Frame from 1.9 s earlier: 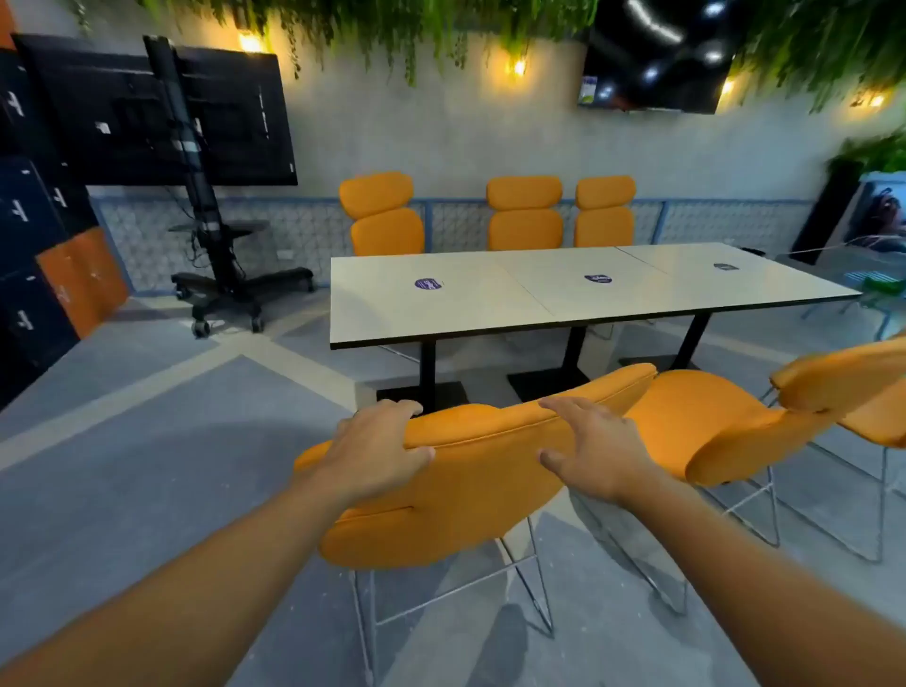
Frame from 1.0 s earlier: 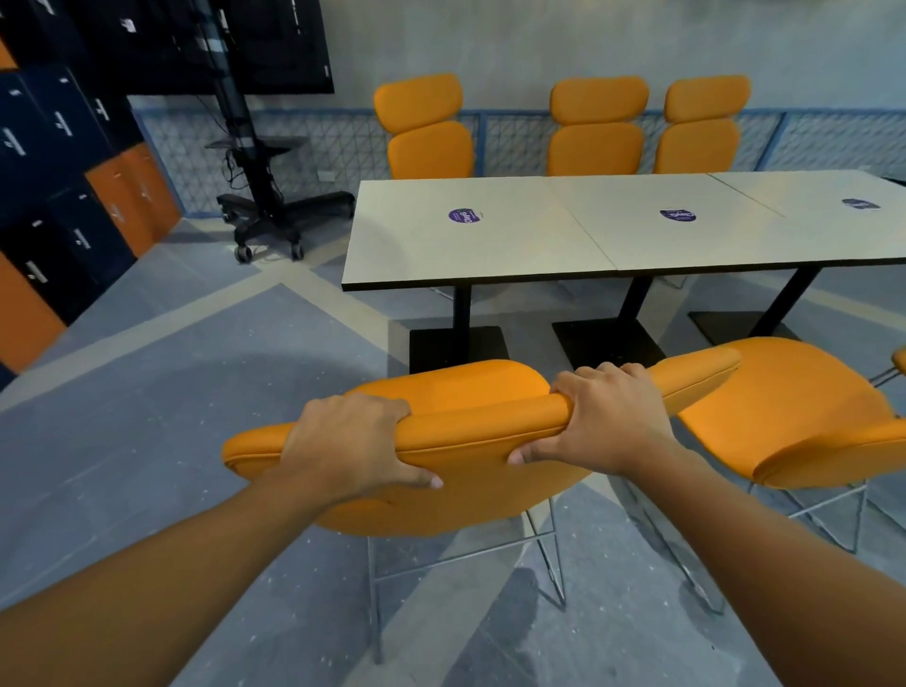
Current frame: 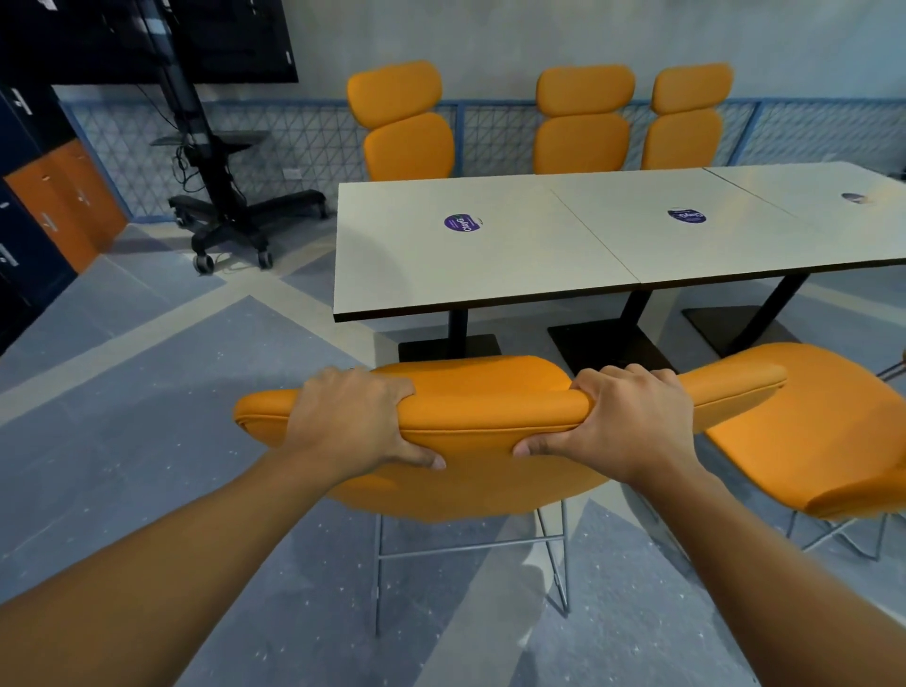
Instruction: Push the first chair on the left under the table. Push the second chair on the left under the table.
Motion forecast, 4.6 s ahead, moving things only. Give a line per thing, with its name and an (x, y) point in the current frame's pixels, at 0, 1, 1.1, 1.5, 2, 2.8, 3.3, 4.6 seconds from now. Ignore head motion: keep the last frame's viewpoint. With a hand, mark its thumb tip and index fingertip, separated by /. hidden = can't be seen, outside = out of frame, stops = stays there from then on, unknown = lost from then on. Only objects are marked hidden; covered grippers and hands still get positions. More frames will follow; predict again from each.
orange padded chair: (478, 446) (472, 330) (478, 325) (482, 301) (489, 289) (477, 398) (477, 398) hidden
left hand: (450, 465)/(398, 412) (453, 323)/(415, 293) (461, 318)/(420, 288) (467, 289)/(428, 266) (470, 279)/(432, 264) (380, 230)/(375, 216) (228, 205)/(229, 197) (237, 133)/(240, 131)
right hand: (519, 445)/(576, 409) (499, 318)/(552, 309) (505, 310)/(555, 299) (507, 283)/(551, 273) (509, 273)/(546, 270) (415, 213)/(422, 226) (275, 199)/(289, 204) (274, 141)/(281, 143)

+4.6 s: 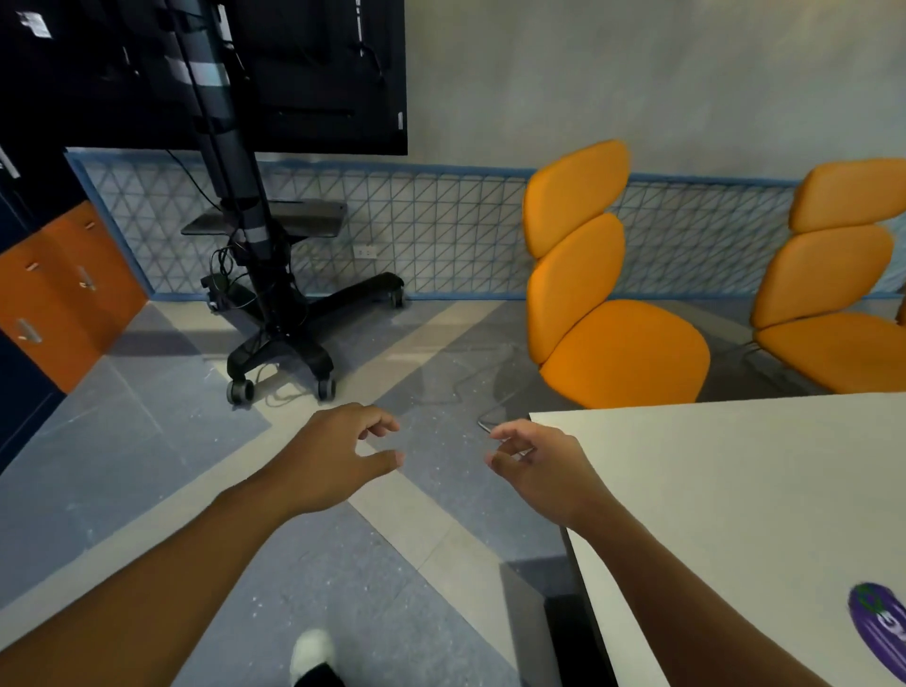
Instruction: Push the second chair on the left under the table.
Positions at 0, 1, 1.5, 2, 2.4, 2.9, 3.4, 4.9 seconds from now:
orange padded chair: (595, 290) (595, 290) (595, 290) (573, 277) (572, 282) (581, 276) (585, 266) (586, 263)
left hand: (402, 455)/(401, 425) (422, 228)/(427, 222) (476, 187)/(480, 184) (511, 167)/(516, 167) (551, 158)/(583, 137) (558, 161)/(585, 166) (560, 155)/(582, 167) (562, 159)/(585, 154)
right hand: (485, 452)/(491, 436) (495, 235)/(496, 239) (554, 173)/(564, 187) (543, 156)/(575, 161) (543, 159)/(573, 172) (552, 155)/(581, 165) (561, 150)/(583, 165) (556, 151)/(559, 174)

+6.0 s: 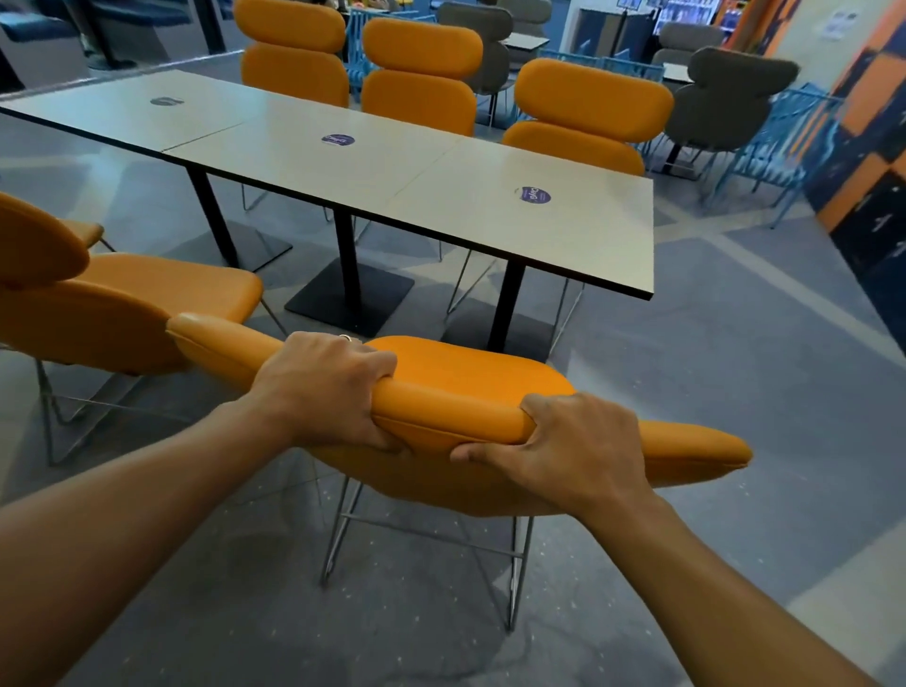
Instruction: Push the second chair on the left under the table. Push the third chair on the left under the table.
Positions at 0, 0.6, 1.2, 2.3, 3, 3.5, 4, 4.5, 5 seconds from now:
orange padded chair: (446, 432) (450, 383) (453, 355) (459, 349) (482, 316) (491, 299) (489, 296) stops
left hand: (413, 445)/(382, 387) (425, 356)/(397, 311) (434, 318)/(413, 278) (384, 299)/(379, 249) (431, 252)/(424, 212) (457, 231)/(448, 195) (455, 231)/(449, 192) (438, 201)/(436, 177) (308, 245)/(303, 236)
right hand: (457, 451)/(540, 452) (461, 352)/(526, 357) (469, 301)/(527, 315) (482, 329)/(528, 287) (509, 279)/(551, 244) (525, 256)/(562, 223) (523, 257)/(558, 224) (506, 208)/(516, 200) (358, 280)/(361, 277)

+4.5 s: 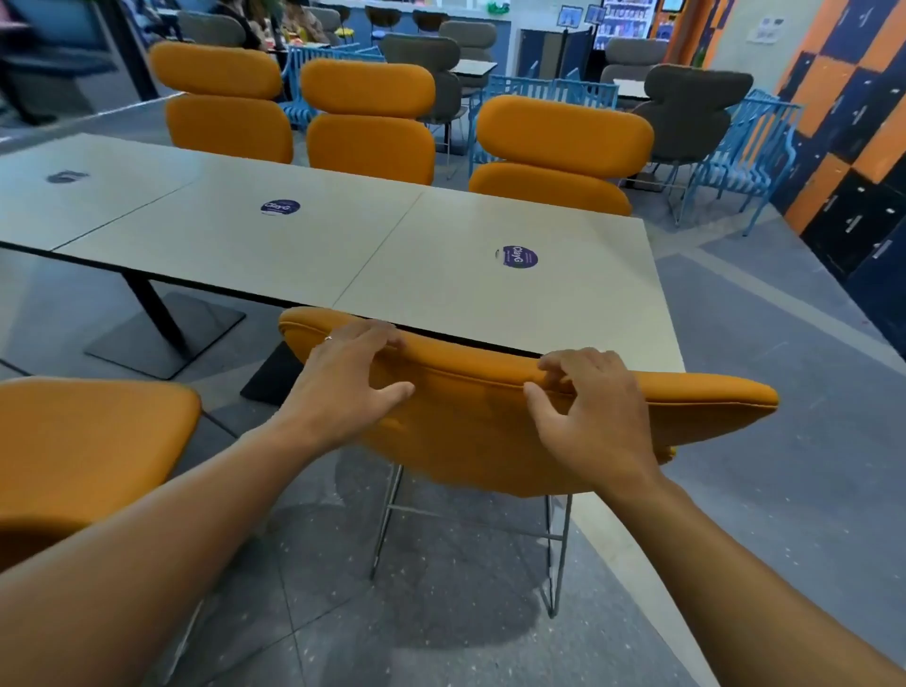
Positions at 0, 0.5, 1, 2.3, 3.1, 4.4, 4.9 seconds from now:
orange padded chair: (78, 460) (78, 460) (78, 460) outside outside outside outside
left hand: (416, 380)/(407, 338) (204, 498)/(199, 469) outside outside outside outside outside
right hand: (523, 382)/(535, 363) (300, 520)/(307, 498) outside outside outside outside outside

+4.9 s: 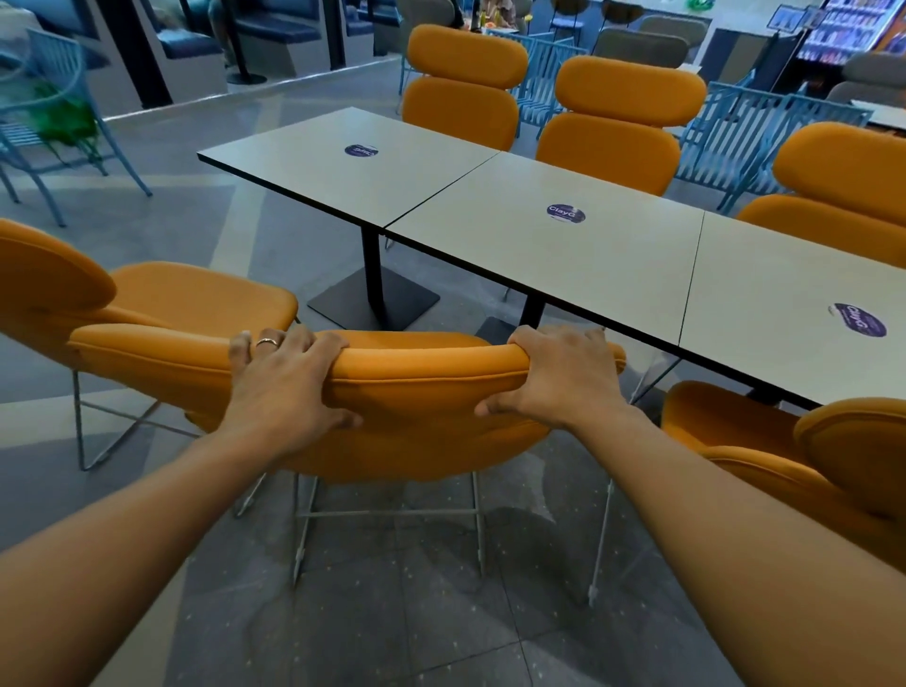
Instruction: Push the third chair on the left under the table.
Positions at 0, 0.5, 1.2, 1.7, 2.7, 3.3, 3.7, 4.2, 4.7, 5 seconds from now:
orange padded chair: (389, 404) (391, 425) (393, 466) (412, 470) (461, 438) (470, 404) (455, 398) (465, 412) (475, 415) (473, 399)
left hand: (369, 412)/(348, 333) (354, 446)/(332, 384) (290, 534)/(291, 474) (314, 510)/(315, 445) (444, 449)/(429, 406) (451, 382)/(440, 332) (405, 384)/(398, 306) (378, 391)/(377, 332) (362, 368)/(365, 313) (373, 332)/(379, 282)
right hand: (472, 402)/(509, 352) (468, 437)/(514, 395) (444, 560)/(518, 516) (445, 564)/(529, 527) (564, 469)/(612, 434) (553, 399)/(599, 376) (491, 393)/(540, 366) (458, 407)/(528, 402) (432, 381)/(506, 392) (436, 348)/(504, 354)

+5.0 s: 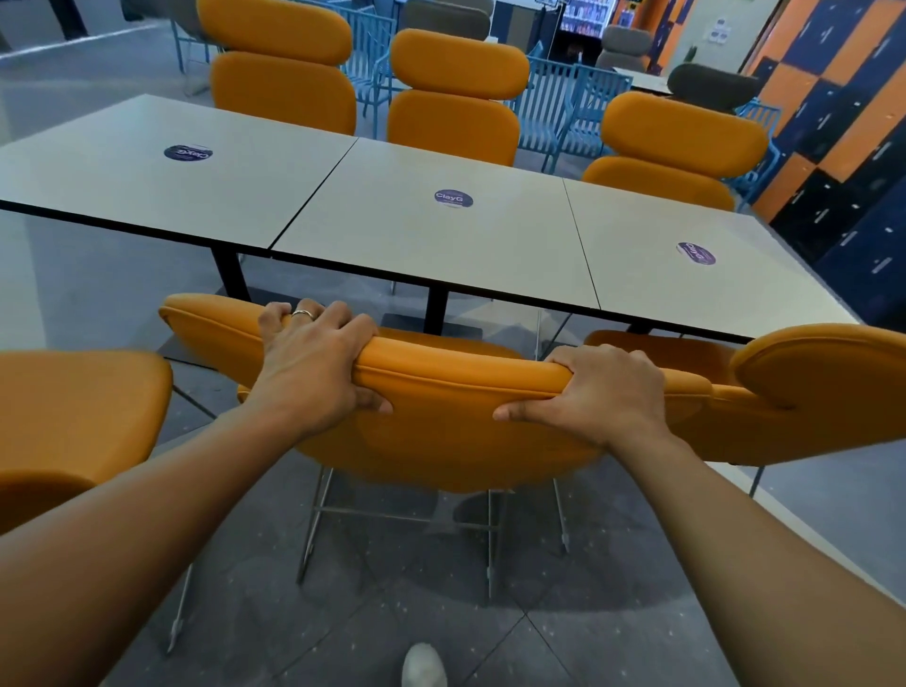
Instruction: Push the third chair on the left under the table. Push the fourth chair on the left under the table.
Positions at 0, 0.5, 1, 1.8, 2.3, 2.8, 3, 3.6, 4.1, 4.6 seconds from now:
orange padded chair: (432, 411) (450, 377) (466, 360) (453, 358) (476, 335) stops
orange padded chair: (71, 432) (71, 432) (71, 432) (71, 432) (71, 432) (71, 432) (71, 432) (71, 432) outside outside
left hand: (399, 400)/(379, 336) (427, 325)/(404, 277) (469, 288)/(445, 252) (439, 258)/(428, 230) (250, 285)/(241, 272) outside outside outside outside outside
right hand: (503, 402)/(544, 379) (507, 324)/(542, 310) (540, 278)/(564, 274) (510, 270)/(518, 250) (303, 317)/(305, 310) (39, 412)/(59, 396) outside outside outside outside

